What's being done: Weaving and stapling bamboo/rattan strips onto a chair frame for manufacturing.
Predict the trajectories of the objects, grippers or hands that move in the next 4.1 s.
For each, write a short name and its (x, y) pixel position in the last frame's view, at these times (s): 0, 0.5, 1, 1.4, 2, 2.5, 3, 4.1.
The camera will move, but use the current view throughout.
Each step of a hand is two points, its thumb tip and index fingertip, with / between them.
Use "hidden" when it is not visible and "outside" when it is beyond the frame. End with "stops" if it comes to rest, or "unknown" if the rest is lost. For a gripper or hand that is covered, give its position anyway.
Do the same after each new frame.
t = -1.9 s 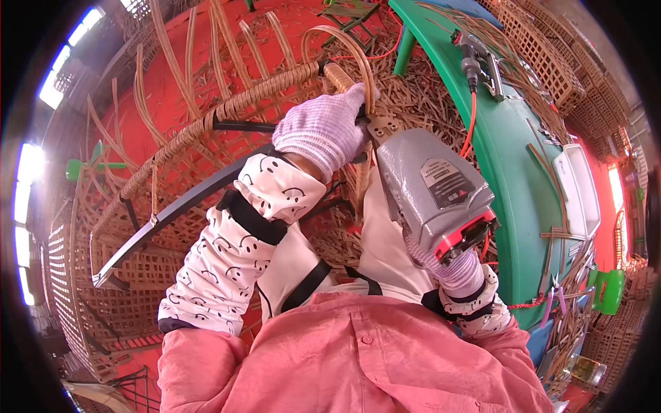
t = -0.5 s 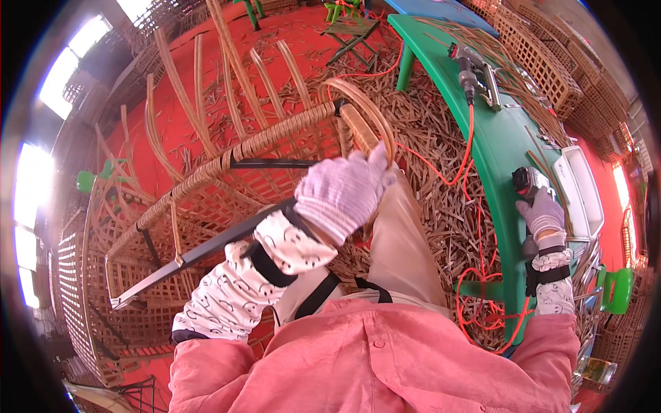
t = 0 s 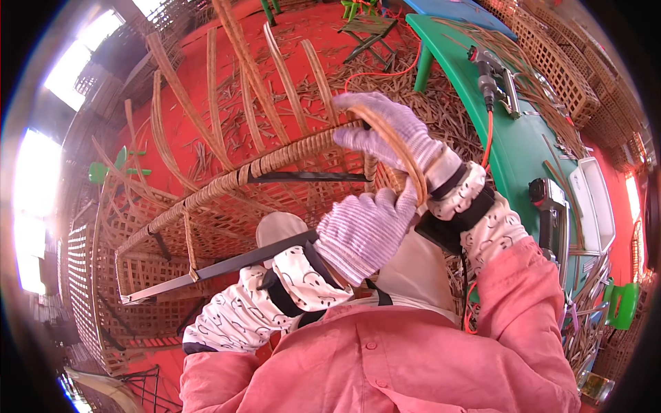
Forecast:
woven rattan chair frame: (248, 217) (237, 198) (304, 206) (304, 206) (304, 206) (304, 206) (304, 206) (251, 186)
short rattan strip: hidden hidden hidden hidden (579, 250) (590, 256) (407, 153) (352, 131)
left hand: (406, 220)/(395, 199) (338, 159)/(319, 123) (338, 148)/(340, 132) (326, 197)/(347, 181) (287, 179)/(308, 150) (360, 250)/(367, 233) (415, 281)/(427, 250) (367, 139)/(356, 133)
right hand: (349, 128)/(349, 101) (380, 123)/(374, 118) (431, 179)/(419, 188) (430, 237)/(414, 256) (576, 265)/(584, 267) (601, 254)/(597, 259) (414, 284)/(409, 295) (552, 239)/(558, 219)

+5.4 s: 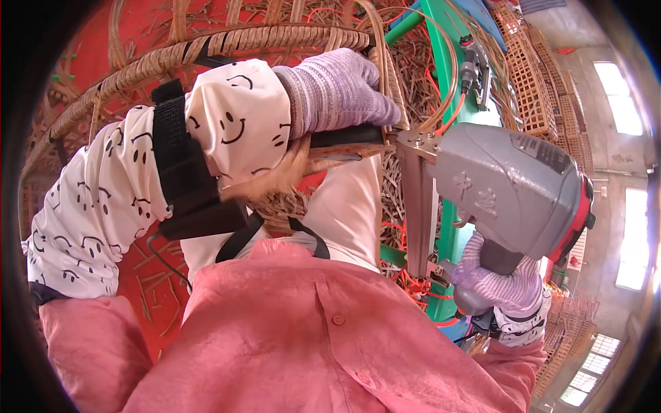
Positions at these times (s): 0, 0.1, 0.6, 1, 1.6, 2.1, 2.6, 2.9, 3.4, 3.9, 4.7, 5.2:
grey pneumatic staple gun with red cap: (494, 201) (497, 200) (518, 204) (512, 207) (499, 198) (503, 191) (537, 216) (500, 216) (479, 201) stops
woven rattan chair frame: (196, 77) (196, 75) (207, 82) (212, 83) (212, 86) (211, 85) (193, 85) (213, 96) (186, 87) (162, 99) (141, 105) (145, 102)
short rattan strip: (381, 57) (381, 58) (402, 69) (405, 67) (407, 62) (395, 54) (367, 32) (374, 43) (330, 28) (358, 172) (310, 142) (294, 133)
left hand: (393, 100)/(376, 96) (383, 116)/(368, 107) (399, 127)/(372, 112) (400, 126)/(376, 111) (402, 128)/(377, 117) (402, 128)/(379, 119) (392, 108)/(383, 66) (372, 172)/(357, 135) (327, 167)/(326, 145) (312, 141)/(308, 102) (320, 125)/(298, 119) (323, 130)/(324, 123)
right hand: (478, 248)/(473, 243) (482, 253)/(477, 234) (492, 286)/(497, 235) (492, 286)/(499, 274) (494, 280)/(502, 277) (498, 268)/(491, 223) (520, 254)/(520, 235) (490, 229)/(503, 217) (331, 195)/(330, 170) (395, 218)/(374, 204) (407, 78)/(411, 70) (309, 137)/(299, 132)

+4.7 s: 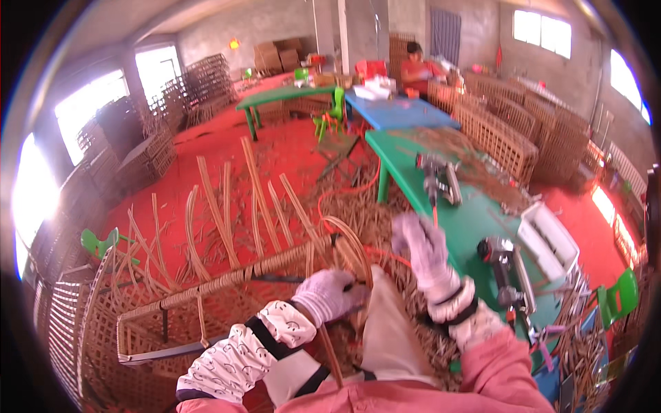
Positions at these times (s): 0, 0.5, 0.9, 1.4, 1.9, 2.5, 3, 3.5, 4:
woven rattan chair frame: (227, 305) (226, 302) (239, 305) (245, 295) (241, 299) (246, 296) (250, 295) (247, 294) (254, 294)
short rattan strip: (364, 305) (350, 303) (360, 313) (356, 311) (364, 295) (321, 220) (360, 296) (363, 300) (348, 341)
left hand: (365, 291)/(348, 293) (368, 294)/(367, 288) (361, 289)/(347, 291) (349, 296)/(345, 273) (353, 296)/(347, 274) (363, 288)/(353, 276) (362, 289)/(367, 280) (355, 276)/(360, 276) (354, 302)/(356, 282)
right hand: (400, 234)/(400, 227) (361, 302)/(353, 301) (363, 338)/(360, 329) (345, 356)/(349, 350) (358, 228)/(347, 247) (369, 229)/(364, 217) (364, 312)/(361, 289) (365, 301)/(362, 308) (343, 322)/(343, 326)

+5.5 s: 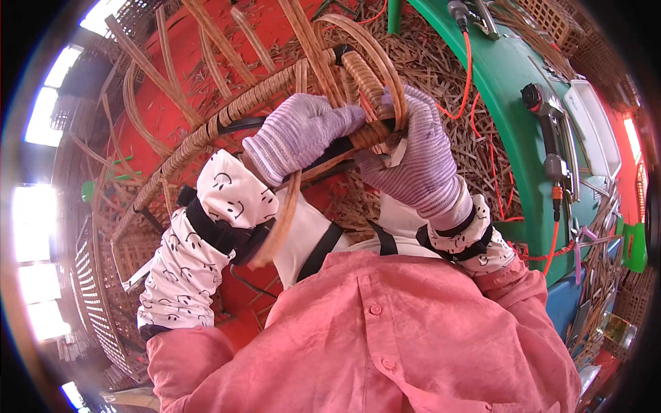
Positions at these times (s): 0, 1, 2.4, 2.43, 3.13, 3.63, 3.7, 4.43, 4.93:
grey pneumatic staple gun with red cap: (550, 132) (548, 125) (535, 160) (532, 155) (471, 135) (452, 128) (482, 139) (532, 89) (534, 91)
woven rattan chair frame: (232, 150) (276, 187) (280, 127) (281, 126) (280, 126) (271, 122) (271, 120) (249, 159) (249, 159)
short rattan strip: (315, 57) (404, 72) (340, 51) (340, 50) (325, 47) (331, 34) (329, 38) (361, 228) (284, 209)
left hand: (348, 128)/(366, 115) (417, 162)/(395, 182) (362, 126)/(362, 127) (365, 125)/(360, 127) (370, 102)/(356, 125) (367, 106)/(361, 112) (361, 94)/(361, 108) (311, 156)/(345, 116) (299, 156)/(334, 110)
right hand: (367, 153)/(389, 93) (533, 141)/(548, 133) (567, 222)/(538, 213) (564, 220)/(536, 212) (543, 185)/(520, 189) (515, 222)/(510, 201) (519, 233)/(516, 206) (547, 94)/(547, 97) (577, 218)/(587, 192)

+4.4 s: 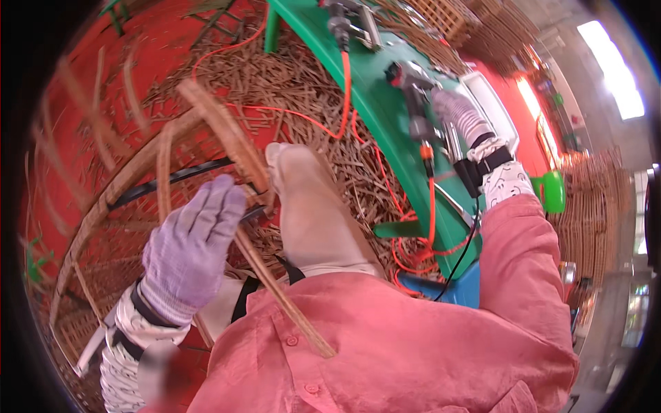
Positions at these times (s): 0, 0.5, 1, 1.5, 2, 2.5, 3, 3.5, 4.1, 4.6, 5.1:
pink-handled scissors: (462, 176) (462, 176) (480, 215) (425, 174) (290, 218) (287, 217) (286, 216) (463, 173) (476, 174) stops
short rattan strip: (277, 289) (230, 298) (298, 303) (178, 162) (212, 168) (215, 163) (199, 171) (129, 187) (277, 296) (458, 185) (458, 185)
left hand: (214, 234)/(236, 191) (205, 240)/(225, 192) (212, 243)/(231, 212) (213, 187)/(221, 192) (228, 207)/(232, 207) (231, 206)/(235, 210) (220, 205)/(230, 204) (168, 210)/(178, 189) (292, 317)/(282, 304) (138, 164)/(129, 136) (178, 168)/(185, 135)
right hand: (434, 97)/(434, 98) (479, 196)/(486, 170) (484, 231)/(492, 204) (443, 175)/(441, 143) (339, 196)/(307, 157) (337, 210)/(314, 173) (326, 201)/(322, 172) (457, 164)/(468, 151) (290, 323)/(266, 295) (427, 149)/(395, 156) (243, 205)/(244, 262)

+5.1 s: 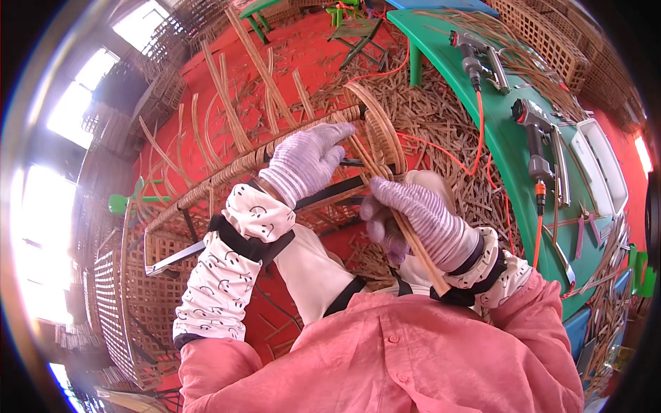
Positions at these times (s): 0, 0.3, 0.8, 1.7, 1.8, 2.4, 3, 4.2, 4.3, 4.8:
woven rattan chair frame: (268, 186) (263, 182) (262, 200) (251, 200) (251, 200) (253, 208) (256, 216) (263, 229) stops
left hand: (339, 148)/(348, 127) (338, 126)/(337, 111) (339, 123)/(338, 114) (353, 188)/(357, 178) (367, 215)/(372, 203) (367, 209)/(352, 165) (349, 127)/(344, 119) (356, 177)/(364, 182) (346, 164)/(358, 171) (322, 172)/(345, 178)
right hand: (386, 174)/(372, 219) (393, 191)/(392, 235) (398, 227)/(389, 220) (388, 224)/(388, 179) (388, 223)/(387, 177) (375, 212)/(365, 199) (368, 225)/(364, 208) (361, 166)/(375, 175) (364, 173)/(376, 181) (392, 210)/(389, 191)

